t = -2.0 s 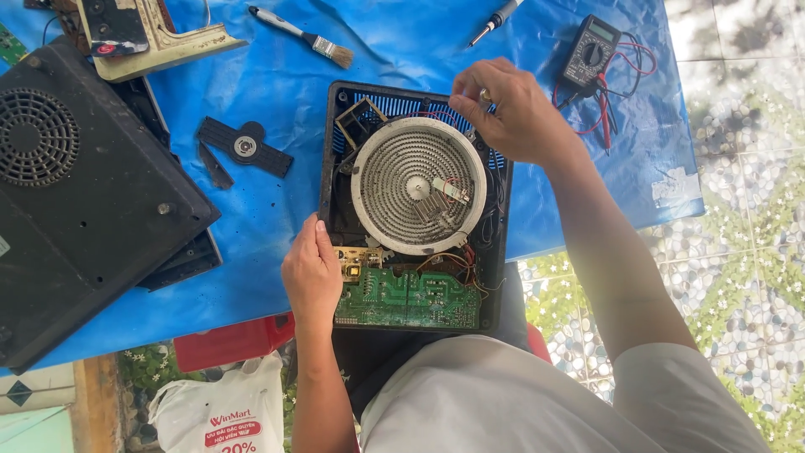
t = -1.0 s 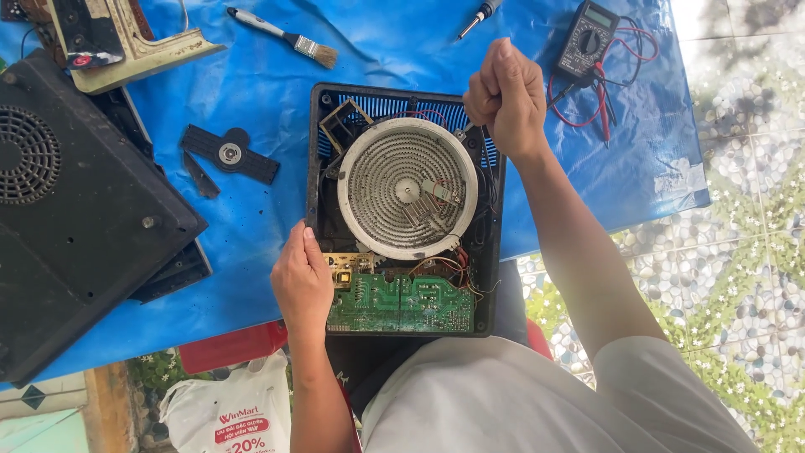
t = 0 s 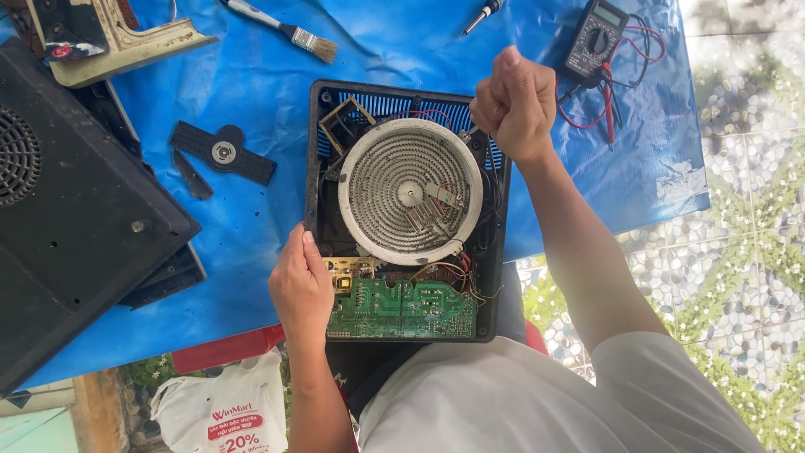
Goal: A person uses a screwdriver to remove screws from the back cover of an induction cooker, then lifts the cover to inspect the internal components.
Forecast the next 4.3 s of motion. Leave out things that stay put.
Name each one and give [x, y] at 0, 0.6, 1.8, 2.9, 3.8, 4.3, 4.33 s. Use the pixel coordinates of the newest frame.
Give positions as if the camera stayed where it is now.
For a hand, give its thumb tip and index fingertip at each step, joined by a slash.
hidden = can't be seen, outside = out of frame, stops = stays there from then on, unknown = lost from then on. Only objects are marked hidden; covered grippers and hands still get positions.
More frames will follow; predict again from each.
screwdriver: [474, 130] [480, 134] [476, 133] [471, 130] [465, 131] [460, 115] [459, 116]
right hand: [514, 57]/[516, 101] [512, 57]/[508, 81] [524, 53]/[511, 89] [507, 61]/[509, 104] [503, 67]/[495, 107] [501, 75]/[505, 115] [498, 77]/[507, 116]

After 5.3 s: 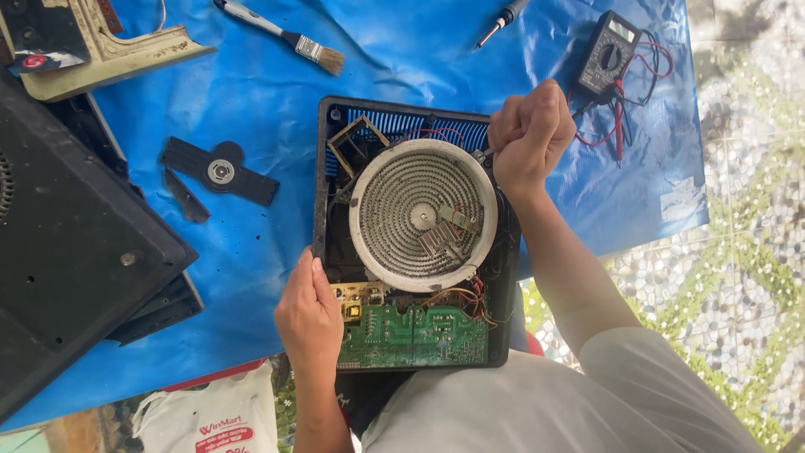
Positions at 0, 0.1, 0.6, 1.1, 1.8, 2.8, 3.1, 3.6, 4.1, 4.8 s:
right hand: [548, 102]/[528, 131] [542, 104]/[530, 139] [490, 131]/[491, 161] [558, 110]/[537, 136] [551, 97]/[524, 124] [535, 108]/[514, 127] [551, 101]/[532, 144] [562, 107]/[530, 126] [546, 108]/[528, 138] [561, 111]/[522, 129]

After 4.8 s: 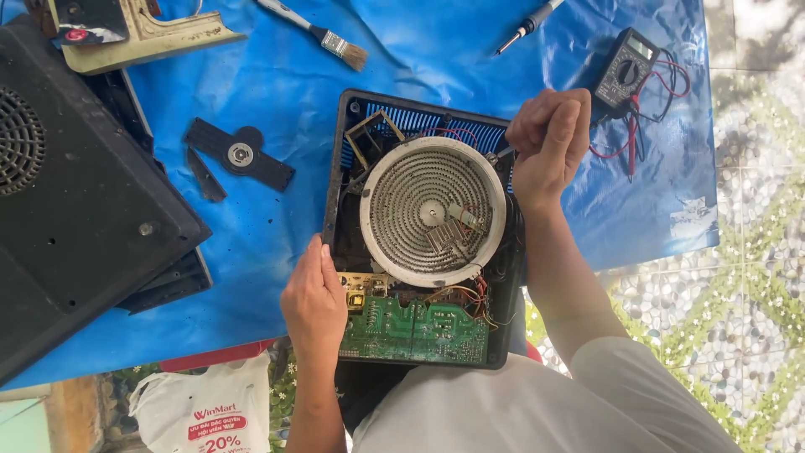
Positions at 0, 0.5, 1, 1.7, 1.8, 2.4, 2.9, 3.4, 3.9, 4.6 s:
screwdriver: [504, 152] [507, 159] [517, 166] [519, 168] [524, 166] [512, 168] [518, 165] [523, 158] [510, 163] [517, 165]
right hand: [575, 112]/[535, 129] [555, 118]/[531, 143] [563, 119]/[535, 134] [554, 127]/[543, 154] [564, 123]/[550, 146] [553, 116]/[543, 150] [572, 119]/[547, 136] [566, 107]/[538, 123] [556, 123]/[541, 145] [567, 125]/[543, 142]

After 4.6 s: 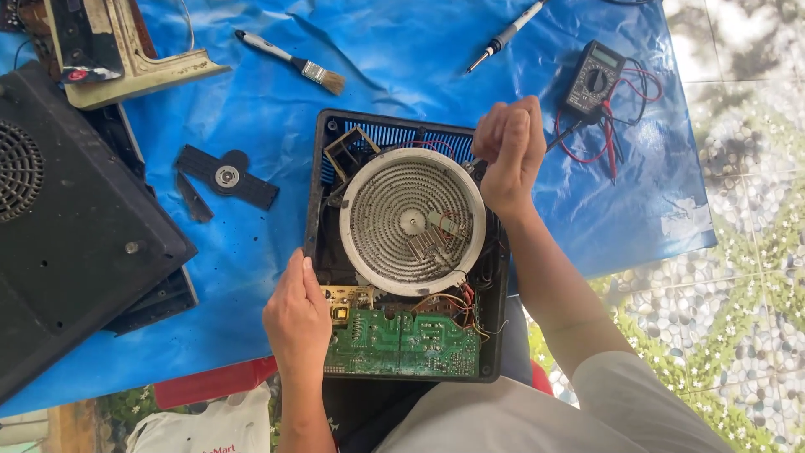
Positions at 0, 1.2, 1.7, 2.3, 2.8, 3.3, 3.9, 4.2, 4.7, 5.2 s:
right hand: [517, 117]/[500, 138] [507, 111]/[512, 148] [515, 116]/[522, 154] [517, 104]/[523, 142] [501, 118]/[514, 155] [502, 111]/[504, 153] [511, 109]/[517, 149] [535, 97]/[514, 126] [528, 107]/[510, 133] [524, 101]/[529, 135]

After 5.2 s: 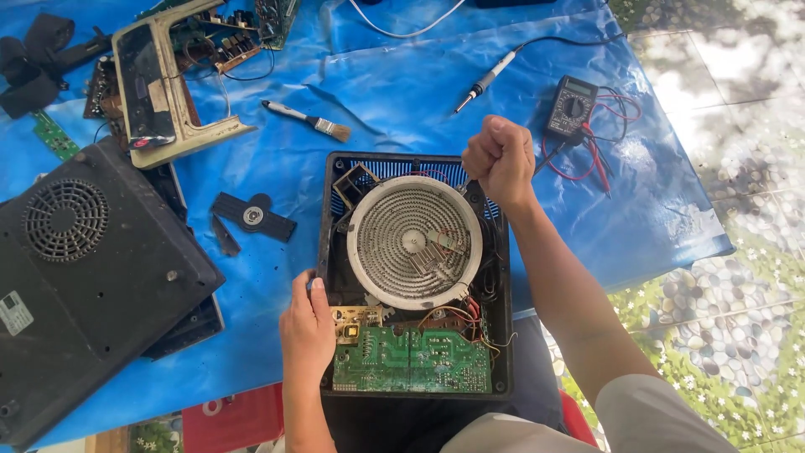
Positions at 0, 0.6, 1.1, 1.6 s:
right hand: [491, 124]/[501, 152] [485, 125]/[482, 159] [485, 126]/[487, 160] [480, 115]/[485, 151]

